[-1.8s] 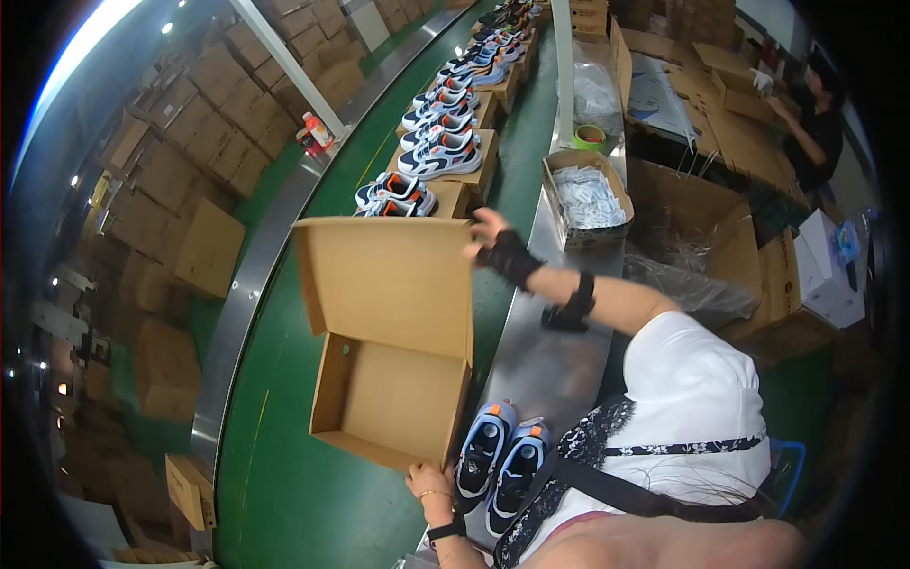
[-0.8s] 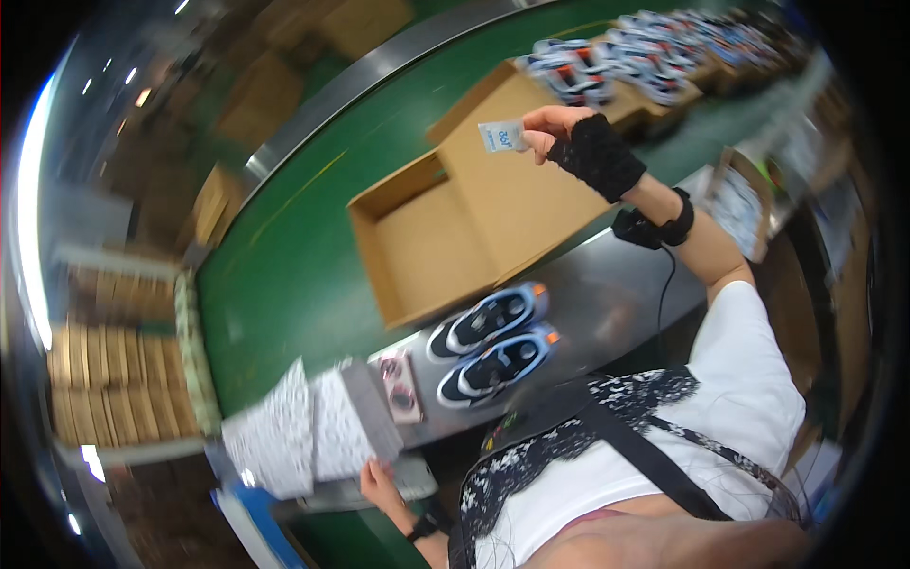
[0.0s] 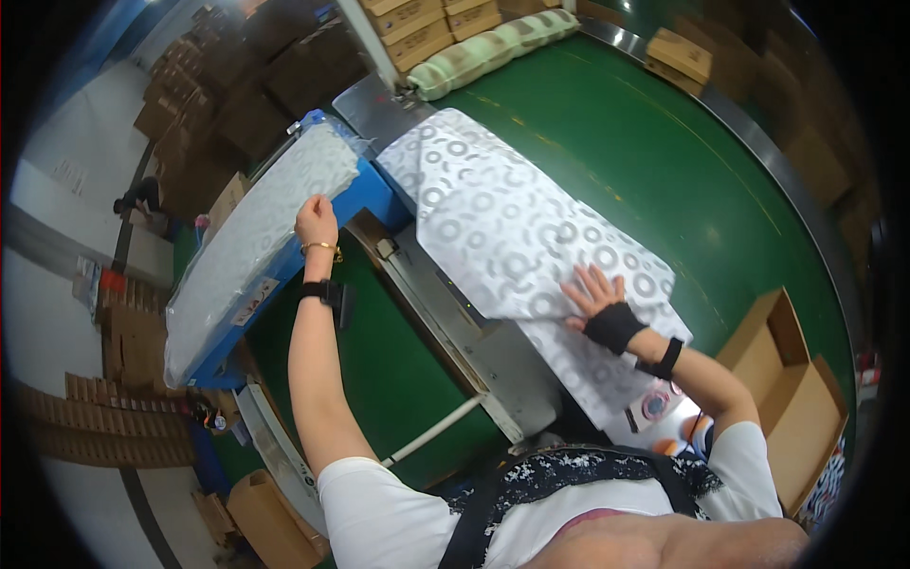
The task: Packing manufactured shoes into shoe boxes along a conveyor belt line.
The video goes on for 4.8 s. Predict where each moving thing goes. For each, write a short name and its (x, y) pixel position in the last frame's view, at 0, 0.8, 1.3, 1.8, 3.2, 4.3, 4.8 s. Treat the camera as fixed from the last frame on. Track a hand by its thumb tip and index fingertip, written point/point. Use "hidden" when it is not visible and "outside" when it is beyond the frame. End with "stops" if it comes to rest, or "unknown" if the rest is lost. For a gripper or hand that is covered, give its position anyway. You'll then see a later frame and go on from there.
black and light blue sneaker: (675, 448) (675, 448) (675, 448) (675, 448) (675, 448) (675, 448) (690, 323)
patterned tissue paper sheet: (263, 235) (240, 226) (265, 214) (236, 236) (832, 300) (807, 380) (814, 364)
patterned tissue paper sheet: (526, 242) (492, 217) (508, 221) (487, 219) (703, 254) stops
left hand: (324, 196)/(322, 199) (279, 191)/(276, 195) (325, 169)/(317, 169) (251, 190)/(252, 190) (803, 310)/(809, 288) (699, 273)/(693, 276) (703, 283)/(687, 291)
right hand: (572, 323)/(566, 285) (551, 315)/(541, 281) (558, 319)/(551, 286) (546, 317)/(538, 285) (777, 307)/(785, 290) (768, 478)/(768, 478) (769, 391)/(758, 395)

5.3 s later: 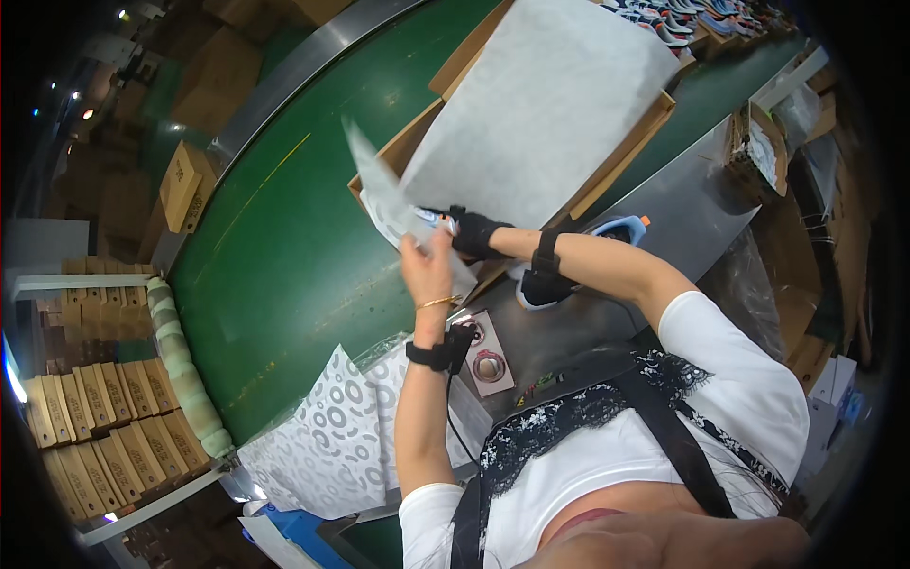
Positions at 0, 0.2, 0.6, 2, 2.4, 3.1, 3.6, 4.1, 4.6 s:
brown cardboard shoe box: (427, 135) (427, 135) (427, 135) (478, 137) (428, 189) (506, 145) (418, 194) outside (542, 342)
black and light blue sneaker: (434, 223) (484, 259) hidden hidden hidden hidden hidden hidden hidden
black and light blue sneaker: (583, 259) (583, 259) (581, 257) (451, 180) hidden hidden hidden hidden hidden
patterned tissue paper sheet: (512, 135) (504, 135) (511, 138) (482, 114) hidden hidden hidden hidden hidden
left hand: (421, 232)/(411, 227) (441, 219)/(437, 206) (495, 229)/(477, 209) (464, 177)/(487, 195) (385, 230)/(390, 230) (414, 213)/(447, 195) (380, 326)/(409, 272) outside (528, 458)/(517, 415)
right hand: (448, 244)/(451, 235) (497, 191)/(506, 157) (627, 219)/(627, 201) (532, 205)/(529, 185) (517, 206)/(494, 187) (611, 92)/(601, 55) (657, 174)/(652, 153) (599, 79)/(598, 74) (629, 342)/(613, 358)

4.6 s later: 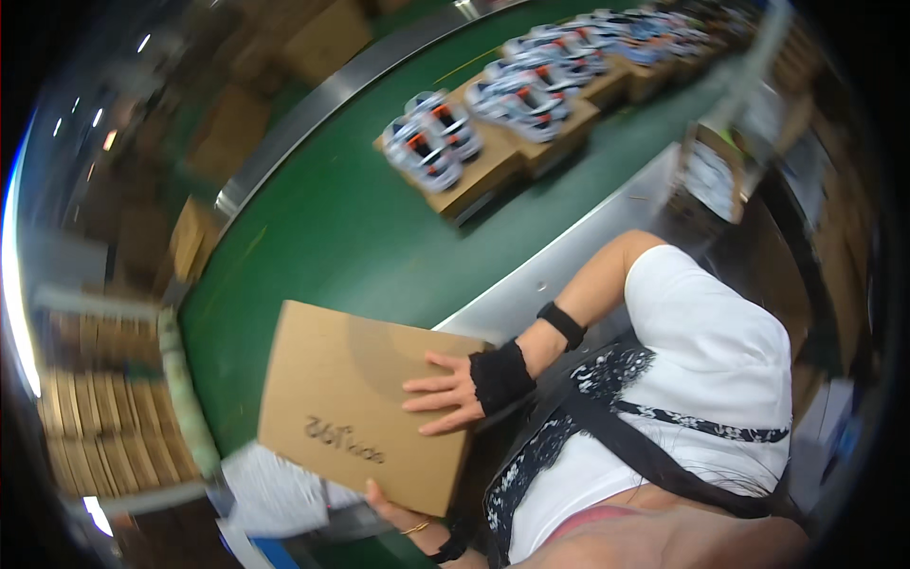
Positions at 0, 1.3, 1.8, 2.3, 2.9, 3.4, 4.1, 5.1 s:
brown cardboard shoe box: (370, 405) (638, 247) (638, 247) (638, 247) (638, 247) (638, 247) (655, 221) (626, 270)
black and light blue sneaker: hidden hidden (610, 253) (587, 248) (729, 298) (719, 307) (617, 243) hidden
patterned tissue paper sheet: hidden (603, 290) (641, 218) (676, 190) (676, 190) (676, 190) (676, 190) hidden
left hand: (370, 490)/(378, 458) (561, 319)/(540, 301) (581, 244)/(587, 261) (600, 244)/(596, 253) (685, 361)/(658, 327) (660, 330)/(655, 313) (622, 231)/(635, 243) (560, 316)/(550, 303)
right hand: (460, 415)/(428, 427) (638, 367)/(636, 351) (652, 242)/(662, 206) (672, 260)/(677, 228) (761, 359)/(789, 238) (756, 347)/(766, 236) (731, 284)/(722, 286) (707, 308)/(699, 300)

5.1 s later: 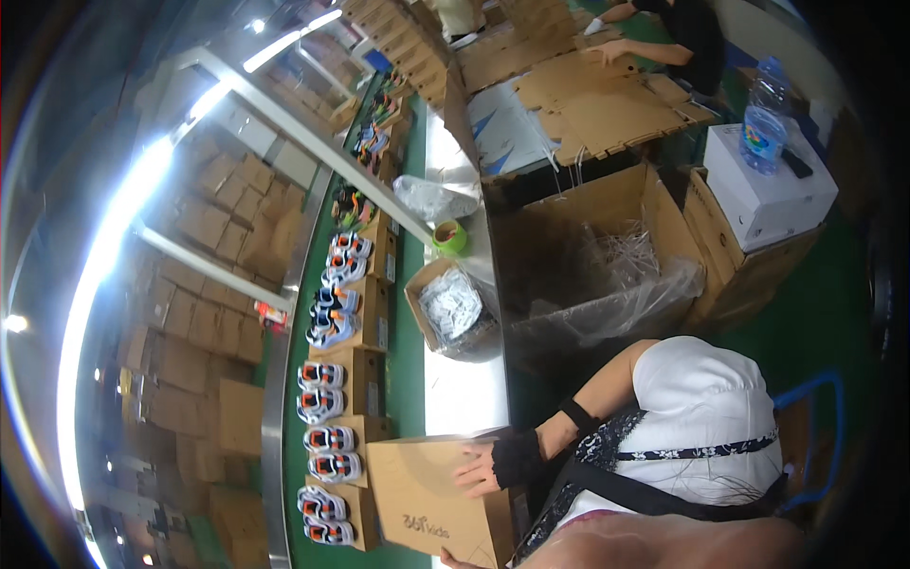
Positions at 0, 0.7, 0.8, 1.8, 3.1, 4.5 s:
brown cardboard shoe box: (444, 498) outside outside hidden hidden hidden
brown cardboard shoe box: (353, 518) (353, 518) (353, 518) (333, 503) (360, 426) (374, 456)
white and navy sneaker: (328, 531) (328, 531) (328, 531) (328, 531) (418, 441) (481, 457)
white and navy sneaker: (323, 504) (323, 504) (323, 504) (323, 504) (376, 426) (445, 454)
brown cardboard shoe box: (353, 387) (353, 387) (353, 387) (330, 380) (357, 261) (357, 261)
left hand: (428, 557)/(435, 544) outside outside (339, 536)/(341, 534) (369, 455)/(370, 454) (385, 523)/(394, 523)
right hand: (481, 485)/(466, 493) (463, 497)/(447, 499) (457, 496)/(442, 498) (340, 384)/(356, 376) (396, 415)/(379, 409) (451, 330)/(452, 329)

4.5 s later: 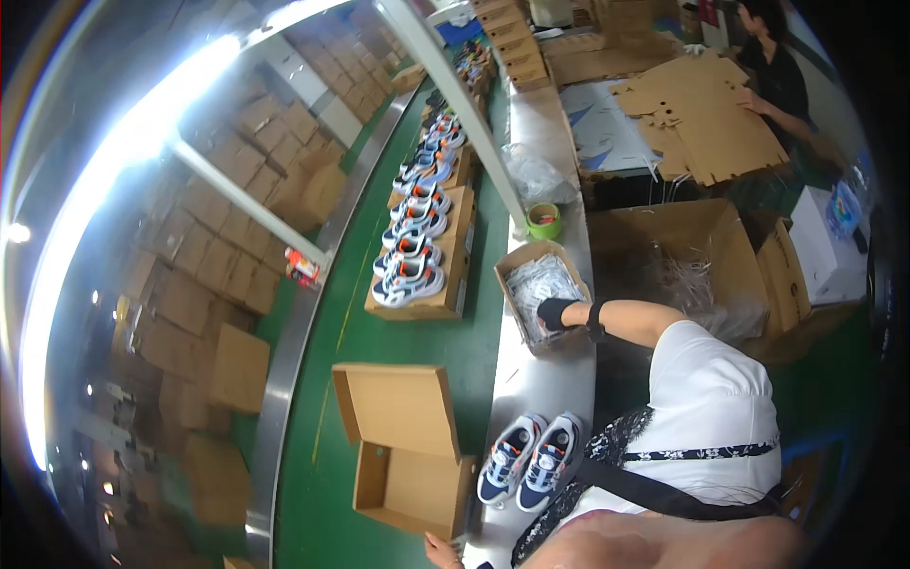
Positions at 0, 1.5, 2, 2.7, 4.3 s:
small white desiccant packet: hidden (439, 364) outside hidden hidden
patterned tissue paper sheet: hidden outside outside (397, 473) (379, 492)
left hand: (429, 533)/(434, 532) outside outside (414, 565)/outside (393, 528)/(387, 524)
right hand: (547, 324)/(546, 322) (442, 379)/(444, 375) outside (411, 320)/(421, 315) (400, 491)/(395, 475)

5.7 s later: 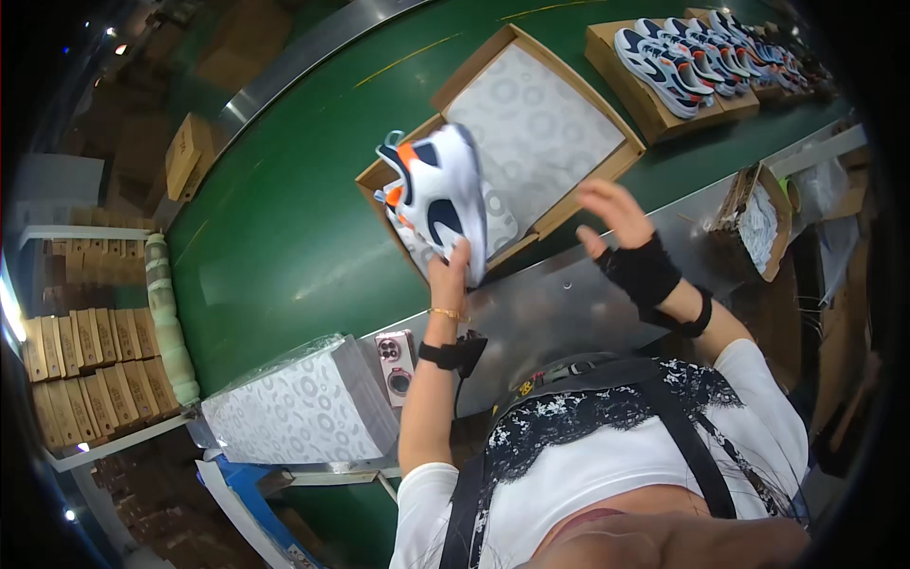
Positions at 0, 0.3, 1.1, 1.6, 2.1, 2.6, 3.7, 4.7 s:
brown cardboard shoe box: (498, 164) (498, 164) (474, 186) (518, 204) hidden hidden hidden hidden
white and navy sneaker: (438, 199) (468, 188) hidden hidden hidden hidden hidden hidden
brown cardboard shoe box: (654, 92) (654, 92) (654, 92) (654, 92) (654, 92) (654, 92) (654, 120) (597, 145)
white and navy sneaker: (655, 74) (655, 74) (655, 74) (655, 74) (663, 65) (627, 195) (608, 313) (608, 313)
white and navy sneaker: (675, 60) (675, 60) (675, 60) (675, 60) (703, 46) (654, 134) (590, 275) (590, 275)
left hand: (466, 243)/(466, 241) (476, 192)/(494, 212) (433, 249)/(439, 249) (424, 273)/(446, 245) (357, 461)/(362, 438) (518, 315)/(499, 303) (682, 223)/(680, 172) (540, 292)/(531, 267)
right hand: (591, 228)/(588, 195) (552, 242)/(551, 232) (540, 227)/(518, 207) (586, 209)/(570, 178) (694, 91)/(695, 70) (711, 212)/(700, 179) (718, 177)/(717, 141) (773, 213)/(770, 217)

